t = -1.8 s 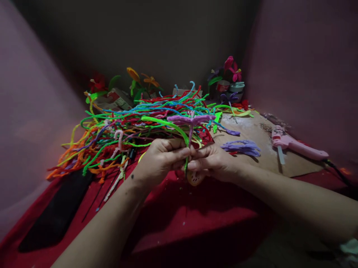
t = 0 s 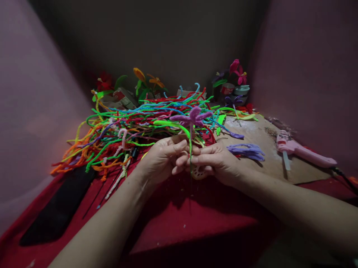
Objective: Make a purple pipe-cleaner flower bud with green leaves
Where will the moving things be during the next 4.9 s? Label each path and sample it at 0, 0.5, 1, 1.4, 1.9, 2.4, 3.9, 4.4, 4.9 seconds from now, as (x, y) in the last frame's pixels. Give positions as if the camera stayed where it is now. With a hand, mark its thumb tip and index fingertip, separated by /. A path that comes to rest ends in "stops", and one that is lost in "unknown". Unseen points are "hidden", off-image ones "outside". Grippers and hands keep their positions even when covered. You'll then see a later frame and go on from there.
purple pipe-cleaner flower with green leaf: (191, 128) (188, 129) (187, 128) (192, 129) (192, 137) (193, 137) (201, 125) (204, 133) (201, 137)
tape roll with white perforated core: (198, 171) (195, 171) (202, 171) (208, 171) (211, 169) (211, 168) (212, 167) stops
scissors with red and yellow handles: (145, 156) (145, 156) (145, 156) (145, 156) (145, 156) (145, 156) (145, 156) (145, 156) (156, 161)
left hand: (193, 145)/(195, 149) (194, 150)/(191, 152) (190, 147)/(197, 148) (198, 146)/(202, 146) (155, 155)/(156, 157) (158, 160)/(156, 157) (199, 161)/(197, 166) (151, 149)/(150, 150) (156, 171)/(157, 167)
right hand: (191, 163)/(193, 171) (189, 160)/(194, 169) (192, 163)/(193, 168) (197, 160)/(198, 166) (198, 160)/(200, 165) (197, 161)/(201, 164) (199, 157)/(197, 156) (198, 158)/(198, 160) (201, 160)/(201, 161)

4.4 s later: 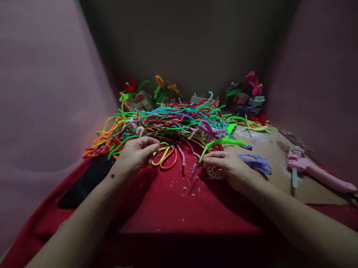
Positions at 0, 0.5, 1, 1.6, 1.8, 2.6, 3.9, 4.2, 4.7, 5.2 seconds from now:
scissors with red and yellow handles: (168, 153) (166, 158) (183, 193) (187, 202) (187, 202) (192, 194) hidden hidden (162, 167) (162, 167)
left hand: (163, 147)/(162, 148) (164, 167)/(166, 164) (188, 214)/(184, 211) (189, 228)/(192, 217) (186, 228)/(192, 217) (199, 217)/(196, 211) unknown
right hand: (203, 161)/(203, 163) (205, 163)/(205, 164) (207, 163)/(208, 160) (207, 162)/(208, 158) (208, 162)/(209, 158) (207, 158)/(211, 161) (209, 158)/(208, 159) (209, 158)/(208, 159) (209, 157)/(208, 158) (208, 155)/(206, 156)

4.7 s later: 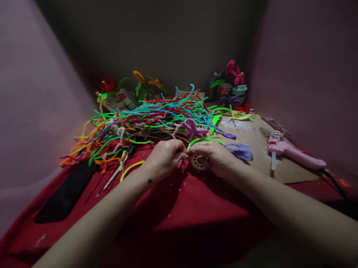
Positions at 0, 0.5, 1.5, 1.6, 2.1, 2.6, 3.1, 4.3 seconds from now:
purple pipe-cleaner flower with green leaf: (193, 135) (193, 135) (203, 132) (204, 132) (196, 128) (194, 128) (194, 129) (188, 135)
left hand: (187, 155)/(184, 157) (184, 151)/(184, 154) (183, 151)/(183, 146) (184, 153)/(186, 147) (184, 152)/(182, 150) (189, 156)/(191, 159) (192, 158)/(192, 162) (180, 149)/(180, 147)
right hand: (190, 152)/(190, 153) (189, 150)/(188, 151) (189, 146)/(192, 153) (191, 145)/(194, 153) (194, 143)/(192, 149) (193, 144)/(189, 148) (192, 145)/(191, 154) (189, 150)/(186, 158)

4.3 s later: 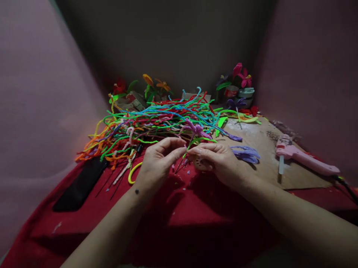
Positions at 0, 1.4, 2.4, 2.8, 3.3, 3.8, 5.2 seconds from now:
purple pipe-cleaner flower with green leaf: (194, 136) (194, 137) (193, 136) (198, 119) (186, 113) (181, 129) (182, 128)
tape roll with white perforated core: (203, 162) (190, 163) (247, 178) (248, 176) (248, 173) (250, 170) (250, 170)
left hand: (186, 149)/(186, 147) (183, 165)/(186, 156) (185, 160)/(182, 165) (189, 157)/(188, 161) (180, 133)/(176, 127) (183, 138)/(180, 138) (187, 149)/(186, 148)
right hand: (195, 150)/(192, 158) (196, 170)/(186, 157) (240, 179)/(232, 164) (213, 162)/(205, 153) (178, 137)/(180, 148) (178, 150)/(180, 158) (182, 164)/(183, 166)

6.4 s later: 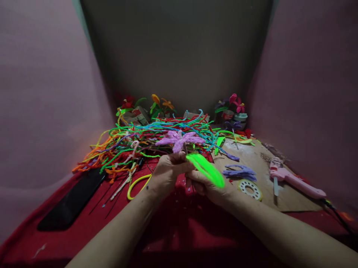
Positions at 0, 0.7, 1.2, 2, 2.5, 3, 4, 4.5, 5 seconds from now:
purple pipe-cleaner flower with green leaf: (183, 147) (188, 145) (188, 145) (192, 152) (195, 155) (196, 156) (197, 152) (175, 139) (183, 143)
left hand: (195, 164)/(191, 168) (194, 164)/(195, 163) (192, 161)/(187, 159) (197, 164)/(196, 166) (197, 167)/(197, 170) (201, 169)/(200, 173) (197, 170)/(196, 174) (183, 153)/(183, 154) (189, 158)/(190, 153)
right hand: (188, 172)/(190, 179) (186, 173)/(186, 181) (203, 155)/(200, 147) (207, 155)/(202, 133) (213, 157)/(209, 116) (199, 172)/(200, 125) (211, 163)/(198, 133) (204, 149)/(200, 151) (185, 178)/(183, 183)

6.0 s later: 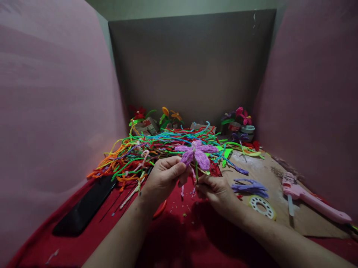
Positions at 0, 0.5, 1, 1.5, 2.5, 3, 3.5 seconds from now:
purple pipe-cleaner flower with green leaf: (195, 159) (194, 157) (197, 155) (203, 148) (201, 149) (199, 150) (204, 151)
left hand: (186, 163)/(185, 177) (176, 167)/(195, 184) (195, 169)/(191, 184) (203, 173)/(201, 172) (206, 174)/(204, 180) (206, 174)/(206, 180) (206, 177)/(206, 183)
right hand: (198, 188)/(197, 193) (200, 182)/(198, 188) (198, 184)/(198, 189) (200, 178)/(200, 183) (196, 184)/(199, 190) (195, 186)/(198, 190) (195, 189)/(199, 192)

